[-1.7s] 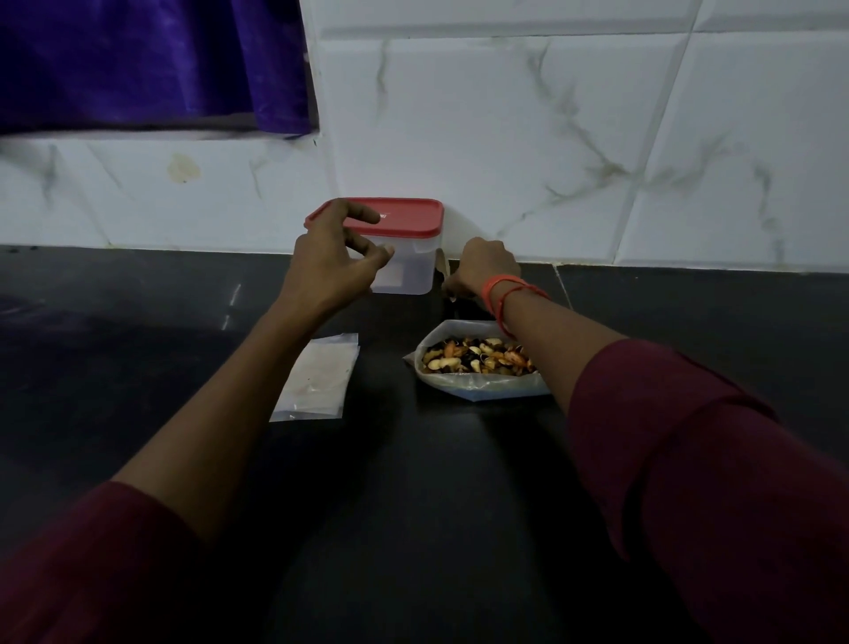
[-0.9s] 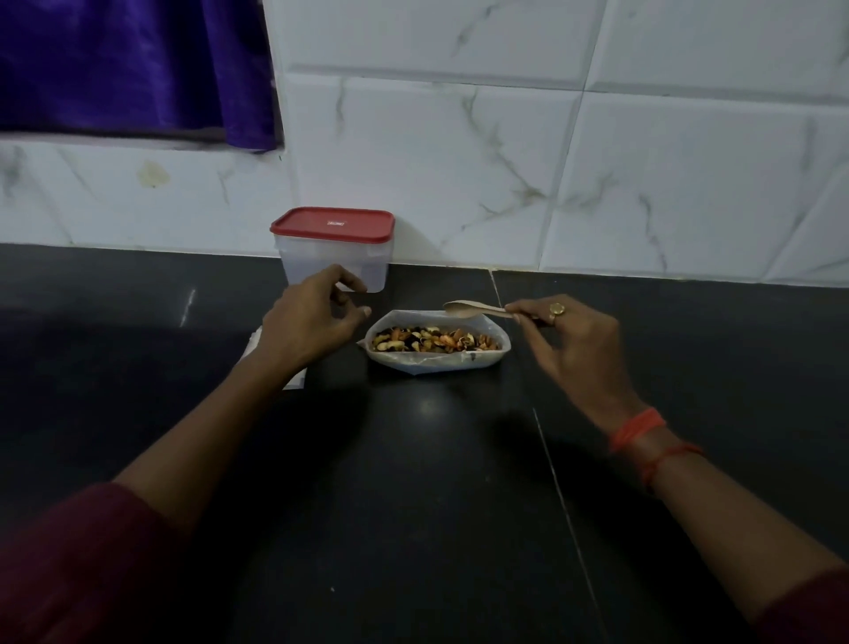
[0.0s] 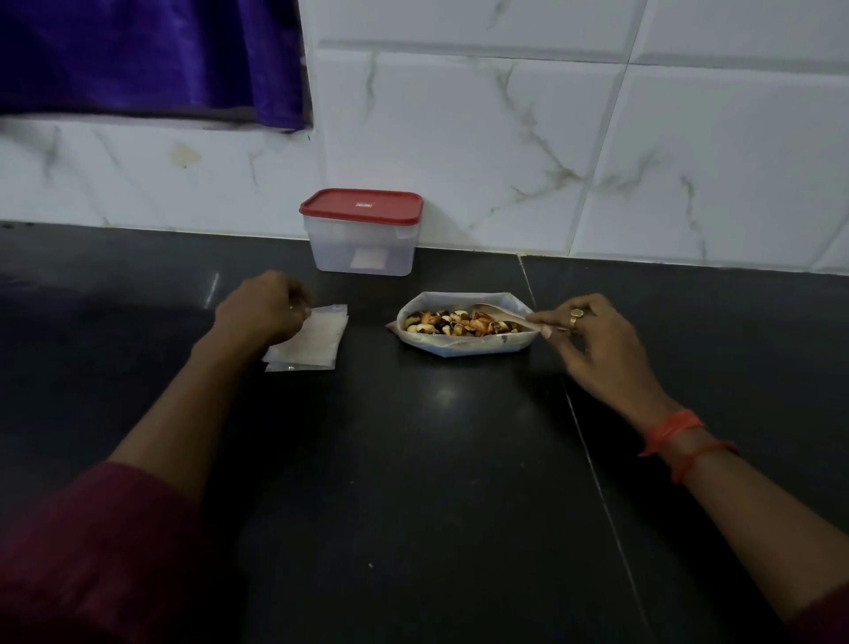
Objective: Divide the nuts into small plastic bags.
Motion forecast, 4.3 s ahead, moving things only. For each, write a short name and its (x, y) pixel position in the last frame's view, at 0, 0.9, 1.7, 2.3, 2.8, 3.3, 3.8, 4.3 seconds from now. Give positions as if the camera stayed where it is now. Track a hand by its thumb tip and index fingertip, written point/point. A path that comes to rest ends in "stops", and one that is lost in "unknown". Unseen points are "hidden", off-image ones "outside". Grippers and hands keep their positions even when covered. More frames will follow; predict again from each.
small wooden spoon: (515, 319) (545, 330) (545, 330) (545, 330) (545, 330) (545, 330) (545, 330) hidden
small clear zip bag: (309, 336) (314, 335) (427, 284) (425, 295) (436, 317) (440, 300) (432, 316) (411, 317)
left hand: (306, 309)/(310, 299) (303, 316)/(314, 298) (416, 283)/(422, 291) (434, 309)/(431, 315) (434, 329)/(430, 336) (399, 293)/(403, 287) (414, 321)/(404, 254) (431, 343)/(423, 285)
right hand: (545, 328)/(531, 312) (338, 350)/(334, 322) (435, 295)/(441, 275) (428, 326)/(445, 283) (464, 322)/(448, 317) (460, 324)/(453, 315) (459, 328)/(455, 315) (479, 301)/(474, 299)

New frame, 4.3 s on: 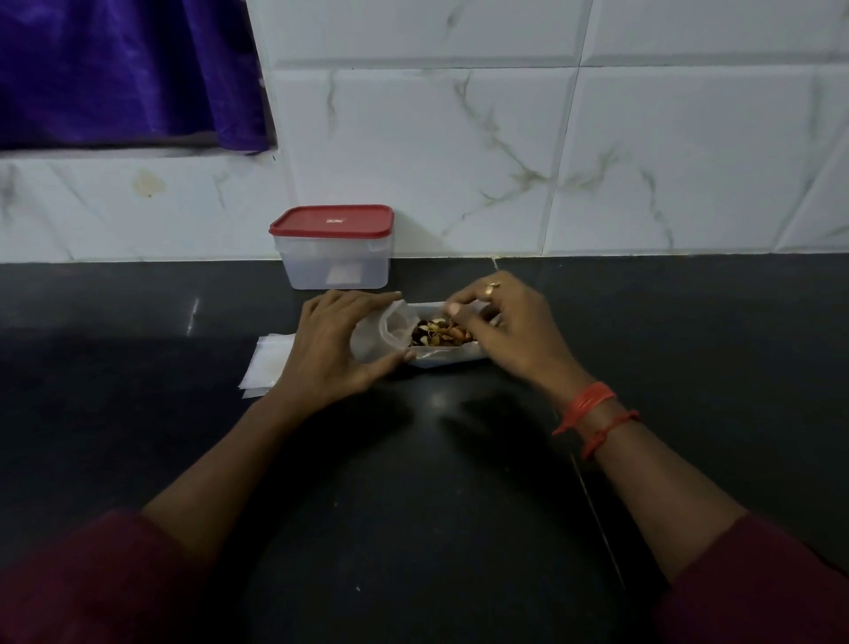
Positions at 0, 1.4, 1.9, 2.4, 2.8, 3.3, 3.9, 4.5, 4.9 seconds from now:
small wooden spoon: hidden (486, 322) (486, 317) (493, 311) (499, 317) (492, 320) (481, 311) (447, 288) (475, 316)
orange-brown nut piece: hidden hidden hidden hidden hidden hidden (442, 313) (416, 414) (416, 414)
left hand: (408, 355)/(396, 296) (409, 352)/(393, 299) (412, 352)/(394, 306) (414, 351)/(394, 305) (414, 349)/(393, 305) (410, 344)/(389, 305) (418, 349)/(395, 308) (408, 332)/(386, 301) (409, 328)/(390, 301)
right hand: (452, 309)/(447, 307) (508, 316)/(494, 308) (489, 304)/(487, 304) (503, 290)/(497, 307) (515, 296)/(497, 312) (504, 304)/(486, 319) (513, 298)/(494, 304) (469, 283)/(449, 276) (480, 289)/(476, 303)

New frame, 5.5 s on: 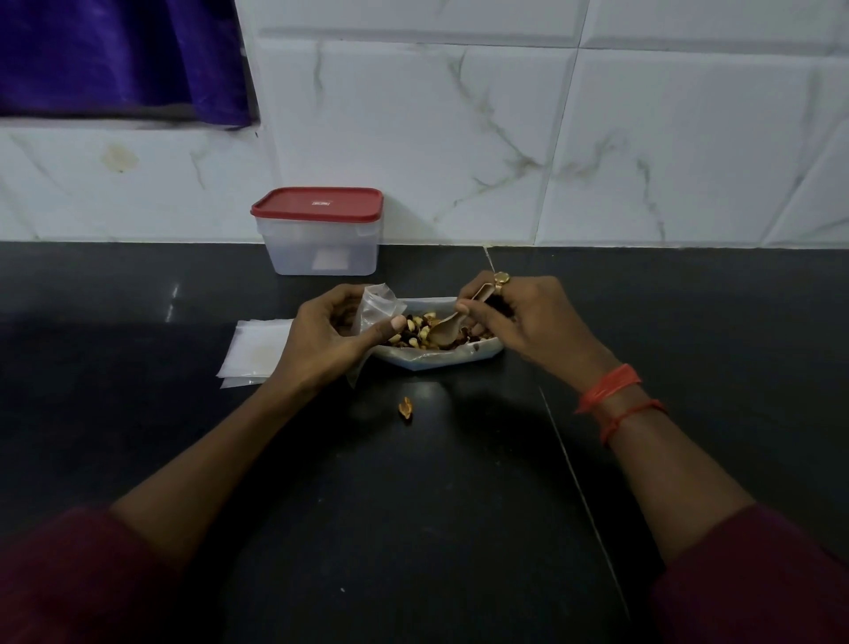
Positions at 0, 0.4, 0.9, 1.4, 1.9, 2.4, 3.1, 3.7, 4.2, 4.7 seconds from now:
small wooden spoon: (463, 313) (485, 294) (487, 307) (495, 304) (459, 288) (428, 276) (458, 300) (470, 298) (453, 303) (491, 297)
right hand: (460, 302)/(460, 304) (485, 284)/(481, 283) (492, 287)/(476, 302) (515, 281)/(499, 294) (485, 268)/(464, 279) (446, 280)/(431, 267) (463, 299)/(452, 293) (476, 292)/(464, 289) (460, 308)/(447, 297) (498, 300)/(496, 287)

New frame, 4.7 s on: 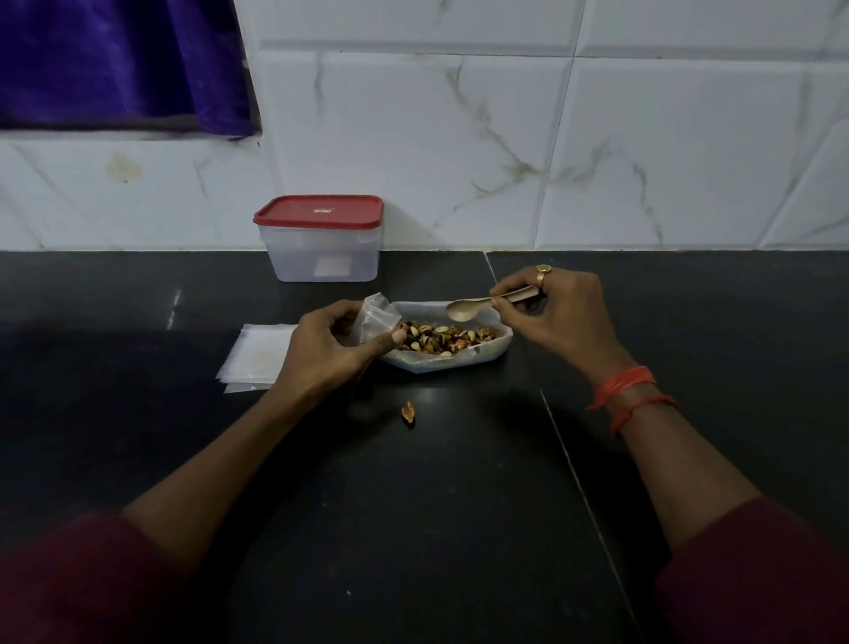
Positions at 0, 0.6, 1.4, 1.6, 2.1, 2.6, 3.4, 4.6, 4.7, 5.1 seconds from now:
small wooden spoon: (491, 301) (489, 318) (446, 306) (426, 307) (462, 273) (488, 312) (464, 323) (416, 306) (411, 304) (433, 282)
small clear zip bag: (374, 324) (375, 324) (377, 327) (377, 325) (357, 313) (370, 319) stops
left hand: (399, 332)/(381, 305) (399, 332)/(379, 305) (404, 336)/(375, 303) (403, 334)/(377, 304) (384, 312)/(369, 284) (396, 337)/(376, 288) (397, 336)/(375, 288) (397, 330)/(378, 289) stops
right hand: (498, 304)/(496, 292) (493, 306)/(489, 307) (466, 298)/(458, 300) (431, 309)/(428, 300) (476, 274)/(473, 262) (486, 299)/(483, 300) (489, 317)/(475, 318) (429, 311)/(420, 270) (428, 308)/(417, 266) (452, 286)/(442, 270)

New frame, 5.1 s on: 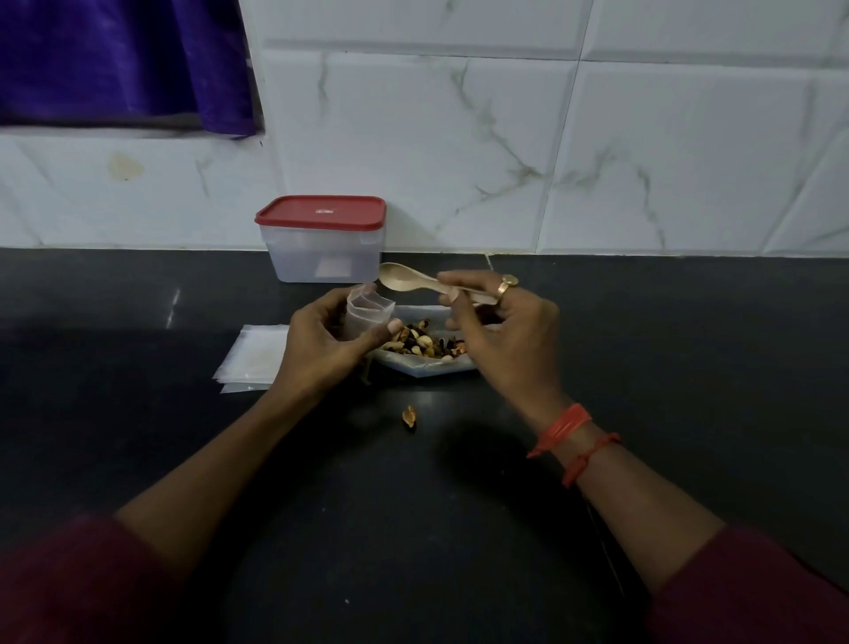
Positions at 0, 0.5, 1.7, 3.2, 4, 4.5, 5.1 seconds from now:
small wooden spoon: (436, 285) (464, 326) hidden hidden hidden hidden hidden
small clear zip bag: (369, 317) (370, 321) (407, 302) (423, 345) (413, 343) (423, 338) (413, 291)
left hand: (397, 328)/(379, 285) (405, 338)/(366, 273) (416, 349)/(413, 318) (404, 315)/(407, 308) (401, 311)/(404, 308) (396, 308)/(396, 303) (406, 325)/(399, 316)
right hand: (455, 289)/(446, 274) (472, 323)/(472, 308) (414, 332)/(439, 264) (428, 318)/(429, 314) (431, 318)/(436, 320) (444, 310)/(459, 313) (430, 325)/(436, 295)

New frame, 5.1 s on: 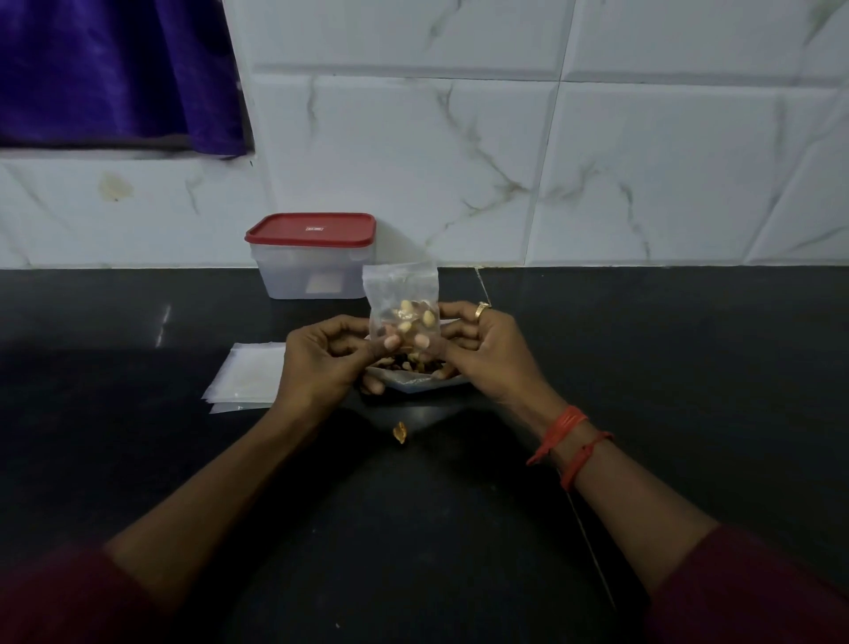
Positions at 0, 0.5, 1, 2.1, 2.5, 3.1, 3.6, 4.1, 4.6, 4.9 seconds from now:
small clear zip bag: (402, 308) (509, 271) (542, 295) (551, 304) stops
small clear zip bag: (247, 374) (247, 374) (247, 374) (259, 370) (247, 329) (419, 334) (399, 332) (403, 341) (403, 341) (410, 334)
left hand: (395, 342)/(389, 333) (386, 330)/(378, 321) (373, 327)/(367, 315) (251, 362)/(256, 340) (252, 324)/(247, 319) (399, 341)/(411, 322) (412, 354)/(401, 342) (397, 361)/(378, 359) (406, 344)/(390, 344) (408, 350)/(392, 353)
right hand: (420, 340)/(425, 310) (521, 275)/(528, 271) (555, 294)/(563, 281) (404, 387)/(387, 365) (406, 382)/(390, 361) (429, 330)/(440, 318) (414, 341)/(417, 338) (421, 348)/(428, 351) (422, 358)/(420, 351) (431, 351)/(410, 345)

